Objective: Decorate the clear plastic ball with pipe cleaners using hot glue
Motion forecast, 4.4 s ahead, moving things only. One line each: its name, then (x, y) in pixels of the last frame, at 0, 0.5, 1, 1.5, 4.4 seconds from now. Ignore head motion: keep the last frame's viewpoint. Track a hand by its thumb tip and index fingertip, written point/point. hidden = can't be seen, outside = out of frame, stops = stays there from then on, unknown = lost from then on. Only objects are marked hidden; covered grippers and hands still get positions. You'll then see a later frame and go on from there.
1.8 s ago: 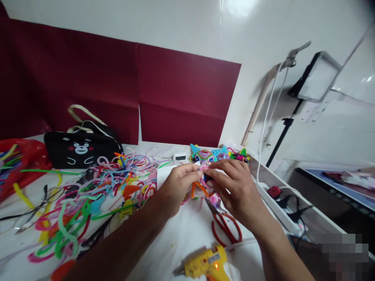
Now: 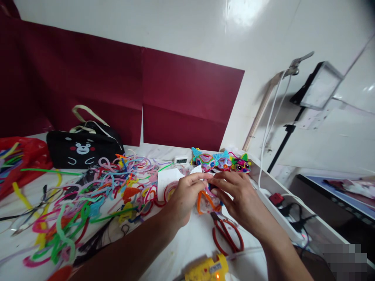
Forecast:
clear plastic ball decorated with pipe cleaners: (205, 194) (206, 195) (207, 194) (207, 194) (193, 175)
yellow hot glue gun: (209, 271) (209, 271) (209, 271) (209, 271) (269, 225)
left hand: (211, 183)/(213, 177) (212, 182)/(214, 176) (216, 189)/(213, 176) (216, 190)/(214, 176) (188, 163)/(191, 150)
right hand: (214, 188)/(206, 184) (215, 188)/(207, 182) (215, 188)/(207, 181) (214, 188)/(208, 182) (245, 243)/(245, 223)

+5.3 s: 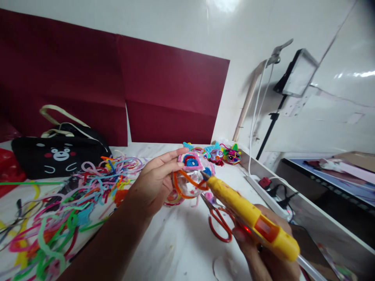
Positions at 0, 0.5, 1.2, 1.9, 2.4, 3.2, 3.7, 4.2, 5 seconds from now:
yellow hot glue gun: (251, 217) (250, 215) (245, 219) (250, 217) (253, 217) (258, 216) (260, 215) (256, 221) (259, 222)
left hand: (185, 164)/(188, 150) (187, 165)/(189, 152) (191, 168)/(192, 153) (189, 167)/(191, 152) (189, 167)/(191, 153) (191, 171)/(195, 156) (186, 169)/(191, 153) (191, 168)/(194, 155) (186, 167)/(191, 153)
right hand: (236, 227)/(241, 211) (235, 226)/(235, 213) (230, 230)/(233, 211) (232, 225)/(232, 215) (235, 224)/(234, 217) unknown

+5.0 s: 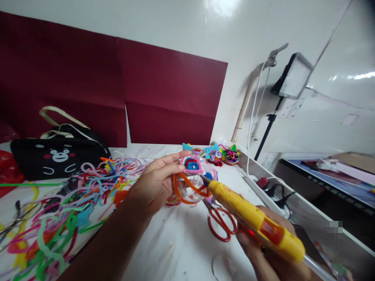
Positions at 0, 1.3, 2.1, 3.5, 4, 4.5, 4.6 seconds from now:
clear plastic ball decorated with pipe cleaners: (191, 179) (190, 175) (194, 178) (187, 178) (181, 174) (184, 174) (185, 175)
yellow hot glue gun: (255, 219) hidden (193, 272) stops
left hand: (186, 167)/(190, 154) (188, 166)/(188, 152) (194, 169)/(193, 154) (192, 168)/(189, 152) (179, 164)/(177, 147) (186, 163)/(183, 148) (187, 163)/(182, 147)

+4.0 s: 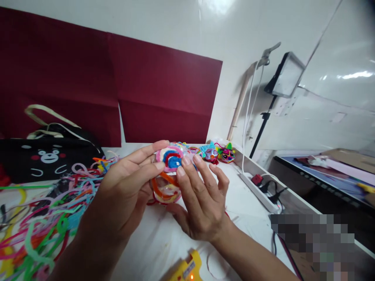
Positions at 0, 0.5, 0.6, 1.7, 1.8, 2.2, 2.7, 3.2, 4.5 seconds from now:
left hand: (170, 162)/(168, 145) (177, 161)/(175, 145) (178, 160)/(174, 144) (175, 163)/(175, 147) stops
right hand: (172, 208)/(176, 174) (177, 202)/(179, 173) stops

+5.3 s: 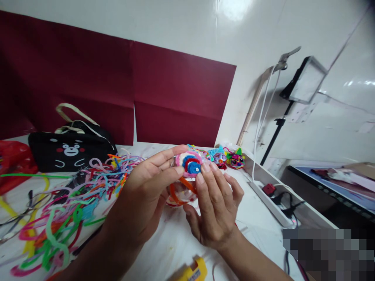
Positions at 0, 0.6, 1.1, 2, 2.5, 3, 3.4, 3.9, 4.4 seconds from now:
clear plastic ball decorated with pipe cleaners: (186, 176) (187, 176) (186, 176) (189, 175) (196, 178) (199, 174) (210, 181) (220, 204) (211, 220)
left hand: (191, 165)/(189, 148) (192, 166)/(189, 148) (191, 166)/(190, 149) (190, 165)/(191, 148) (190, 166)/(192, 148) (183, 159)/(187, 143) (190, 171)/(193, 149) (201, 194)/(207, 170) (186, 207)/(197, 178)
right hand: (191, 207)/(195, 177) (191, 207)/(197, 176) (191, 208)/(196, 178) (192, 209)/(196, 177) (218, 210)/(231, 171) (240, 165)/(226, 151) (244, 188)/(221, 179) (246, 215)/(230, 196) (240, 234)/(230, 222)

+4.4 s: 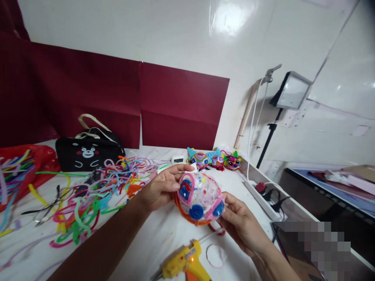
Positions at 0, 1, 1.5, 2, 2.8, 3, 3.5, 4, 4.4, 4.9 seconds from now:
clear plastic ball decorated with pipe cleaners: (199, 198) (188, 202) (184, 195) (175, 194) (169, 192) (169, 192) (168, 196) (167, 197) (174, 199) (174, 196)
left hand: (181, 188)/(191, 170) (174, 200)/(179, 178) (181, 213)/(170, 185) (178, 208)/(170, 191) (168, 202)/(171, 191) (167, 203)/(170, 193) (164, 204)/(169, 199) (162, 206)/(168, 198) (171, 217)/(176, 191) unknown
right hand: (219, 208)/(214, 202) (205, 209)/(203, 207) (198, 202)/(197, 200) (188, 199)/(186, 198) (207, 197)/(208, 197) (218, 201)/(218, 203) (231, 229)/(226, 233) (214, 228)/(208, 228) (188, 195)/(186, 199) (186, 190)/(189, 198)

